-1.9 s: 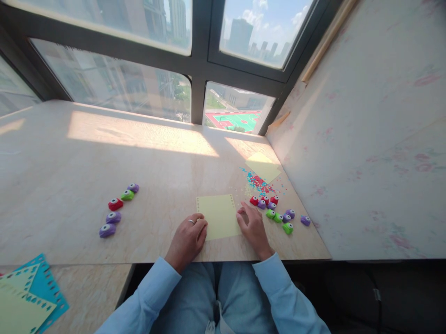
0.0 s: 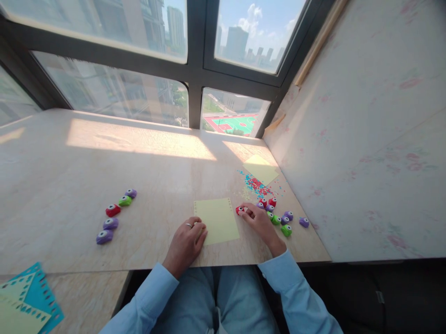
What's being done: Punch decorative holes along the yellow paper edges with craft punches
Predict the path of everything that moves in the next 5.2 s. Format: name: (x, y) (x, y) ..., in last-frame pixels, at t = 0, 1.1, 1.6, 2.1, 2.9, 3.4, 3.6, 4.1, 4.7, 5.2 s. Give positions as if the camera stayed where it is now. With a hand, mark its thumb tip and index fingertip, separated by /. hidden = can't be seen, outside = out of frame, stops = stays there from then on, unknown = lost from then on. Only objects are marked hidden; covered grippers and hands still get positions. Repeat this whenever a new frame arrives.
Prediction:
left hand: (204, 229)/(206, 231) (230, 232)/(224, 216) (229, 231)/(225, 216) unknown

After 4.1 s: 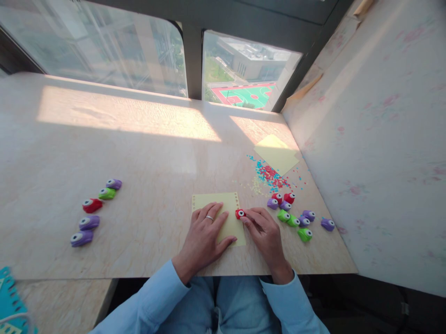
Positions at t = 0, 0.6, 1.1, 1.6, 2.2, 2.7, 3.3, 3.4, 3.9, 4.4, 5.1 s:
red craft punch: (240, 214) (240, 213) (240, 213) (239, 214) (239, 214) (240, 213) (238, 215) (238, 213) (240, 214) (239, 215) (251, 206)
right hand: (245, 217)/(240, 212) (245, 216)/(240, 210) (250, 212)/(249, 210) (238, 212)/(245, 212) (239, 212)/(248, 216) (238, 211)/(247, 215) (237, 214)/(247, 214) (237, 213)/(247, 214) (237, 213)/(248, 214) (237, 215)/(242, 210) (252, 210)/(253, 202)

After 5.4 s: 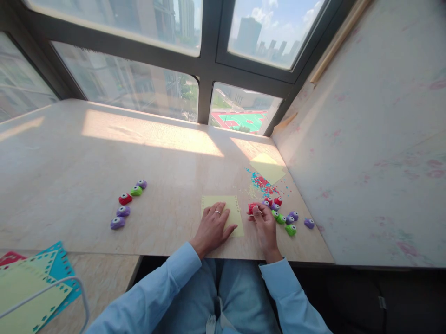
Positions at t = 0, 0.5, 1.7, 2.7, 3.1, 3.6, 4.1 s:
red craft punch: (253, 208) (232, 216) (194, 208) stops
left hand: (235, 226)/(231, 213) (231, 214)/(231, 207) (195, 208)/(195, 200) (220, 236)/(220, 219) (220, 235)/(220, 217) (216, 221)/(216, 210) (195, 202)/(192, 195)
right hand: (255, 207)/(253, 206) (236, 217)/(232, 207) (243, 224)/(244, 215) (244, 223)/(243, 217) (244, 215)/(238, 215) (241, 214)/(237, 214) (246, 211)/(243, 210)

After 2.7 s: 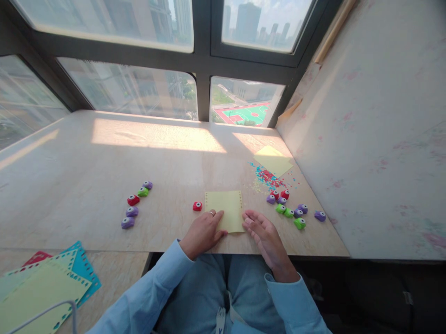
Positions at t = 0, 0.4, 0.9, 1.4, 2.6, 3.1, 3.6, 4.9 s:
red craft punch: (197, 206) (197, 206) (197, 206) (197, 206) (202, 205) (202, 206) (202, 206) (208, 208)
yellow paper sheet with punched edges: (224, 212) (223, 211) (228, 211) (231, 204) (228, 209) stops
left hand: (225, 232)/(224, 215) (225, 231)/(225, 213) (220, 218)/(219, 206) (198, 200)/(196, 193) (195, 207)/(206, 204) (195, 207)/(206, 204) (198, 207)/(206, 204) (208, 209)/(210, 207)
right hand: (248, 219)/(247, 212) (248, 211)/(243, 210) (245, 209)/(242, 210) (250, 206)/(247, 206) (246, 207)/(243, 209) stops

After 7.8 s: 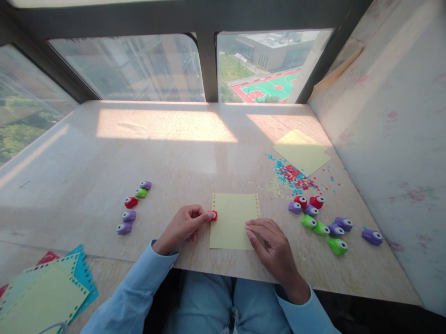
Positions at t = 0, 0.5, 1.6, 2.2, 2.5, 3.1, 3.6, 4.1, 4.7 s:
red craft punch: (213, 216) (214, 215) (213, 216) (213, 216) (212, 215) (212, 215) (212, 216) (200, 213) (165, 213)
left hand: (216, 213)/(203, 223) (217, 212)/(203, 221) (216, 210)/(202, 217) (218, 212)/(204, 213) (213, 217)/(211, 210) (211, 218)/(212, 210) (215, 219)/(208, 212) (203, 212)/(200, 204) (164, 215)/(166, 213)

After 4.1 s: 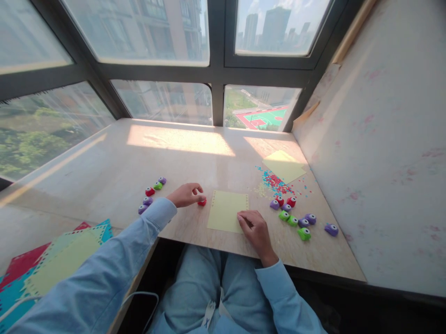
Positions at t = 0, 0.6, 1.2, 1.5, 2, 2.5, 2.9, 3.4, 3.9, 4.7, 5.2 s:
red craft punch: (202, 201) (176, 200) (161, 197) stops
left hand: (204, 201)/(202, 196) (174, 202)/(175, 202) (191, 207)/(192, 199) (168, 202)/(166, 193) (156, 198)/(158, 192) (160, 199)/(161, 200) (161, 203)/(162, 205) (163, 201)/(162, 205) (190, 202)/(181, 208) (215, 213)/(207, 222) (213, 214)/(209, 223)
right hand: (240, 216)/(236, 217) (240, 217)/(237, 217) (240, 217)/(238, 217) (240, 218)/(238, 216) (239, 217)/(238, 217) (240, 218)/(238, 217) (240, 217)/(238, 217) (242, 216)/(240, 216) (245, 215)/(243, 215) (219, 219)/(215, 213) (216, 218)/(213, 217)

